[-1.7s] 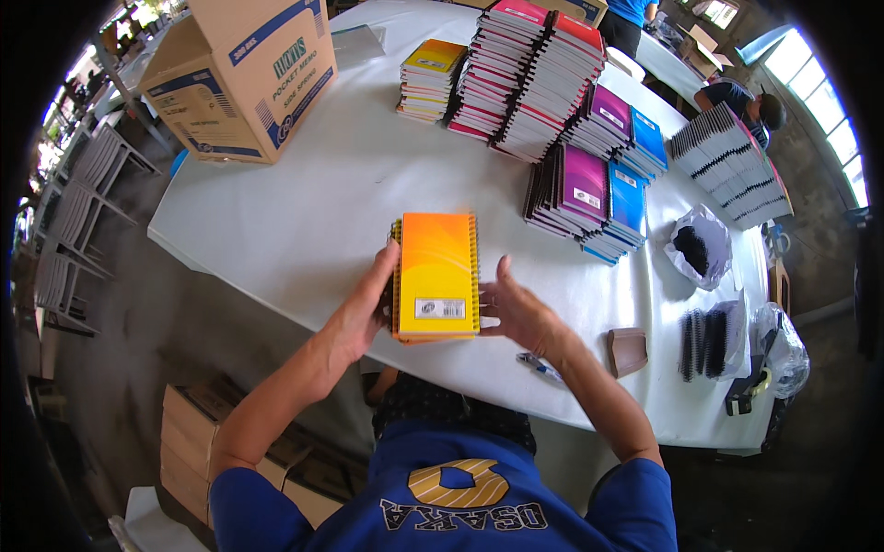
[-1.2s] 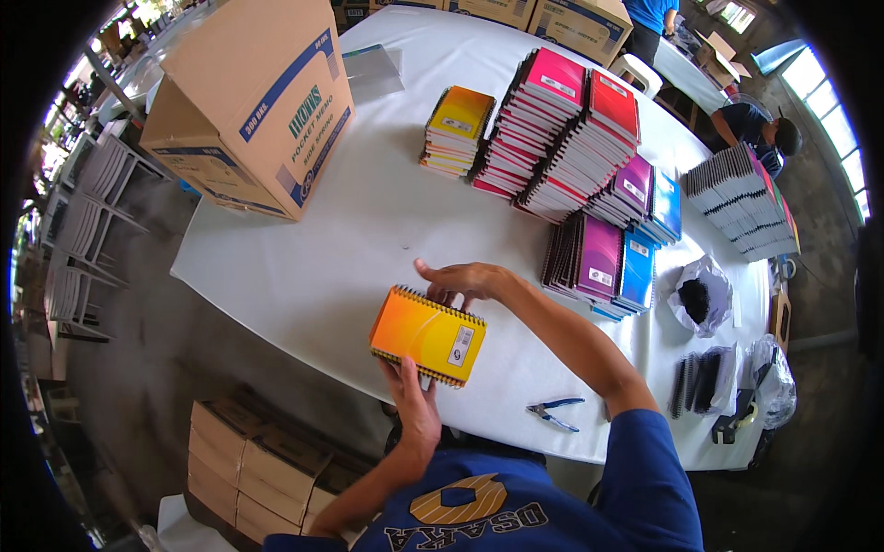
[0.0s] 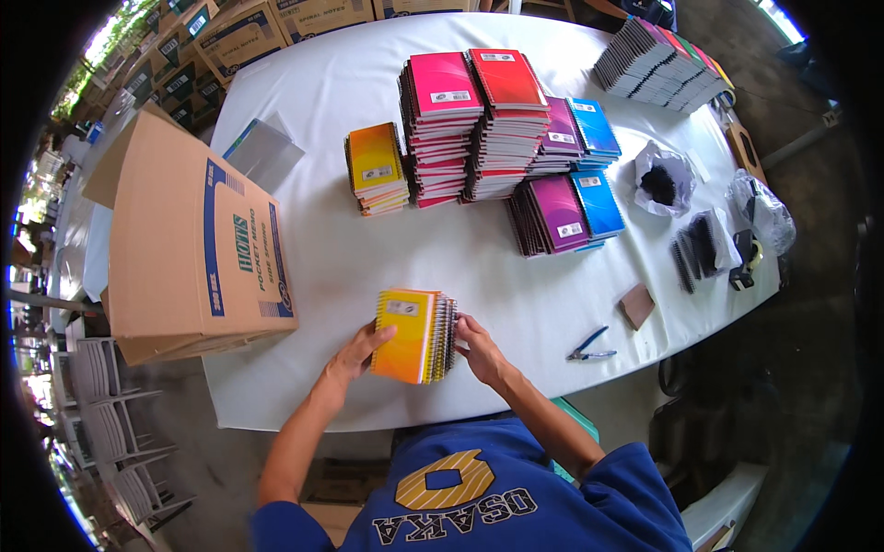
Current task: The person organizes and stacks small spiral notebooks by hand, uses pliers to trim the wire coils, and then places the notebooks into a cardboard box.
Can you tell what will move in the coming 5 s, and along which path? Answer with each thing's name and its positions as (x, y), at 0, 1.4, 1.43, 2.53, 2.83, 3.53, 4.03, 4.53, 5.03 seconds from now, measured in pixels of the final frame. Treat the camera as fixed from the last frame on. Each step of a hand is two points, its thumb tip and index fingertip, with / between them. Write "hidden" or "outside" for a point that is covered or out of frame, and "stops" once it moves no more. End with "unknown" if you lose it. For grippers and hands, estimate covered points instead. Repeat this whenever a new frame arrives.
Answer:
stack of yellow-orange spiral notebooks: (412, 337) (393, 343) (393, 345) (319, 145) (329, 135) (372, 114) (362, 108) stops
left hand: (393, 332)/(403, 317) (351, 349)/(371, 339) (351, 350)/(371, 340) (290, 141)/(317, 137) (315, 118)/(334, 128) (336, 97)/(353, 110) (139, 390)/(87, 407) (101, 271)/(91, 245) (167, 420)/(175, 405)
right hand: (464, 316)/(449, 318) (443, 310)/(429, 328) (439, 311)/(428, 328) (367, 111)/(374, 128) (435, 115)/(442, 93) (503, 82)/(527, 66) (553, 63)/(568, 37) (151, 146)/(141, 134) (127, 249)/(126, 225)

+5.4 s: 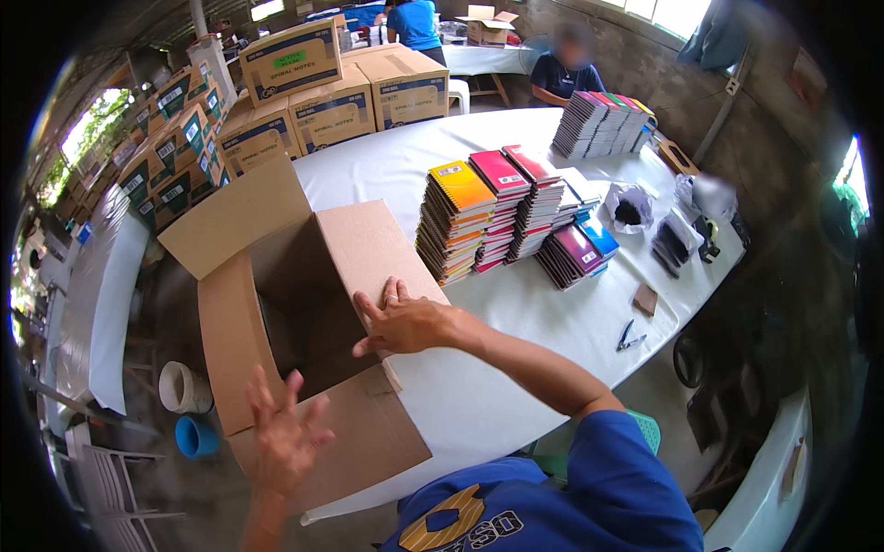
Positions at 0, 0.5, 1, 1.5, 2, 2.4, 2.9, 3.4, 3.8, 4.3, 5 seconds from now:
open cardboard pocket memo box: (304, 324) (302, 344) (294, 337) (302, 340) stops
stack of green spiral notebooks: hidden (228, 311) (228, 311) (228, 311) (231, 308) (230, 309) (243, 301) (231, 308) (235, 309) (236, 309) (251, 264)
left hand: (323, 428)/(327, 397) (202, 346)/(228, 307) (164, 330)/(163, 306) (204, 304)/(193, 281) (228, 316)/(216, 294) (227, 317)/(217, 297) unknown
right hand: (353, 361)/(362, 292) (362, 368)/(333, 328) (271, 315)/(271, 319) (277, 320)/(273, 325) (274, 315)/(273, 320) (275, 315)/(275, 324) (279, 302)/(279, 316) (266, 293)/(270, 315) (255, 276)/(263, 304) (224, 316)/(248, 299) (258, 252)/(253, 268)

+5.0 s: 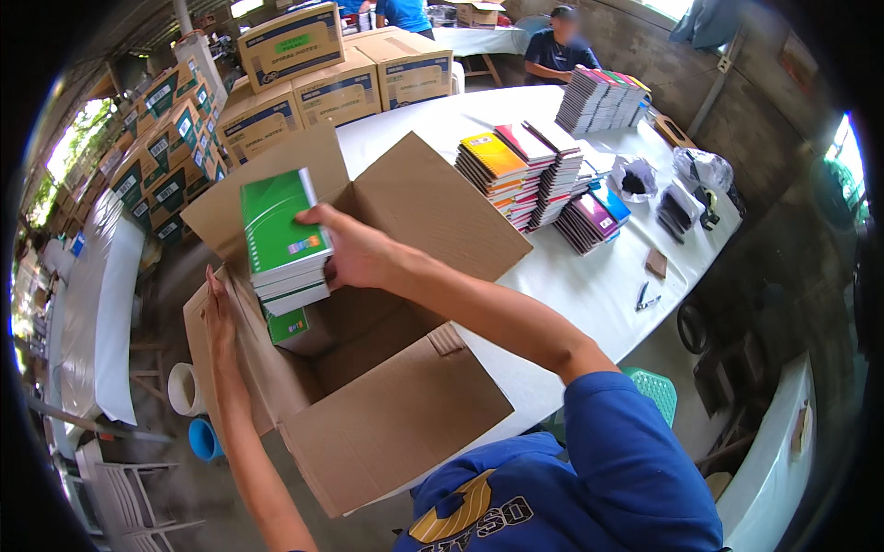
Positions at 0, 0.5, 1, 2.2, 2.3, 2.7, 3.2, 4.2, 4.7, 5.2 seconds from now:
open cardboard pocket memo box: (345, 315) (342, 309) (353, 310) (324, 309) (329, 308) (327, 315) (335, 314) hidden hidden (332, 318)
stack of green spiral notebooks: (285, 235) (603, 245) (562, 286) (581, 283) stops
left hand: (215, 287)/(206, 270) (361, 389)/(333, 314) (371, 394)/(330, 348) (377, 391)/(337, 344) (373, 394)/(331, 350) (340, 405)/(311, 368) (349, 408)/(327, 373) unknown
right hand: (303, 216)/(287, 239) (636, 249)/(597, 241) (575, 285)/(574, 294) (429, 271)/(420, 252) (316, 298)/(317, 268) (274, 307)/(311, 300) (275, 317)/(289, 329) (261, 306)/(290, 318) (261, 306)/(290, 317) (277, 319)/(295, 318)

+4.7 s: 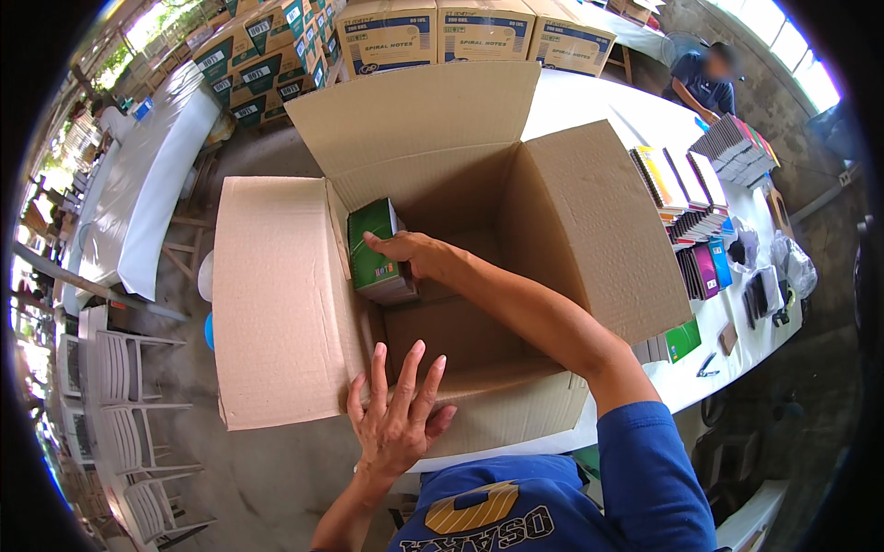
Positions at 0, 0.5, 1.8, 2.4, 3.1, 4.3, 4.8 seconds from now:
open cardboard pocket memo box: hidden (442, 279) (449, 275) (445, 278) (485, 275) (462, 258) (420, 258)
stack of green spiral notebooks: (678, 341) (678, 341) (678, 341) (678, 341) (678, 341) (703, 332) (715, 336)
stack of green spiral notebooks: (377, 248) (385, 248) (404, 246) (406, 243) (781, 338) (659, 338) (659, 338)
right hand: (359, 233)/(384, 252) (374, 255)/(391, 257) (401, 248)/(408, 249) (404, 245)/(406, 240) (778, 335)/(768, 325) (697, 328)/(678, 345) (725, 349)/(732, 355)

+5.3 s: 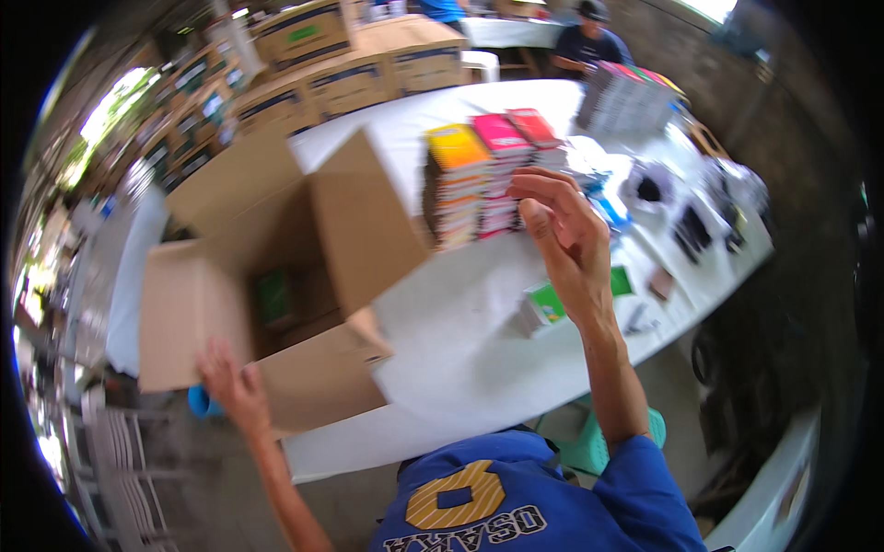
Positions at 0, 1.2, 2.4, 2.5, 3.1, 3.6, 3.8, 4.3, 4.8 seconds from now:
open cardboard pocket memo box: (283, 283) (296, 287) (312, 277) (299, 277) (289, 291) stops
stack of green spiral notebooks: (274, 297) (304, 300) (593, 246) (594, 245) (620, 276) (614, 278) (624, 274) (626, 278) (634, 271)
left hand: (248, 361)/(223, 338) (297, 386)/(287, 360) (261, 374)/(246, 345) (257, 375)/(241, 346) (492, 381)/(504, 352) (590, 324)/(582, 293) (574, 322)/(576, 295) (619, 316)/(601, 289) (606, 315)/(596, 282)
right hand: (526, 206)/(522, 182) (284, 287)/(317, 301) (591, 242)/(586, 219) (601, 255)/(594, 232) (623, 281)/(611, 275) (631, 311)/(601, 259) (626, 303)/(600, 260) (642, 266)/(648, 248) (646, 266)/(642, 269)

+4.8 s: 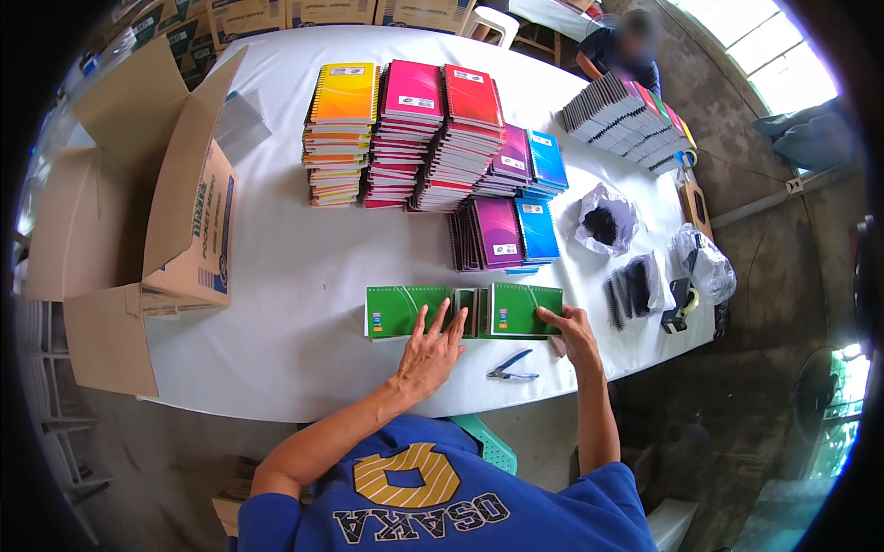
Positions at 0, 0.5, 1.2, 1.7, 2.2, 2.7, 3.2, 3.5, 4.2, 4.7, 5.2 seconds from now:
open cardboard pocket memo box: (141, 221) (141, 221) (141, 221) (141, 221) (141, 221) (141, 221) (141, 221) (141, 221) (104, 104) (224, 20) (219, 27)
stack of green spiral notebooks: (524, 310) (446, 301) (416, 308) (428, 307) (463, 309) (500, 312) stops
left hand: (464, 349)/(464, 308) (392, 292)/(381, 268) (384, 303)/(348, 267) (379, 325)/(381, 298) (379, 320)/(381, 296) (392, 321)/(388, 291) (308, 342)/(275, 317) (124, 426)/(134, 386) unknown
right hand: (540, 312)/(538, 311) (466, 297)/(469, 300) (505, 337)/(495, 317) (451, 313)/(472, 293) (488, 309)/(495, 294) (513, 320)/(521, 314) (530, 316)/(551, 289) (520, 296)/(534, 268) (418, 347)/(419, 323) (426, 413)/(433, 394) (403, 437)/(413, 419)

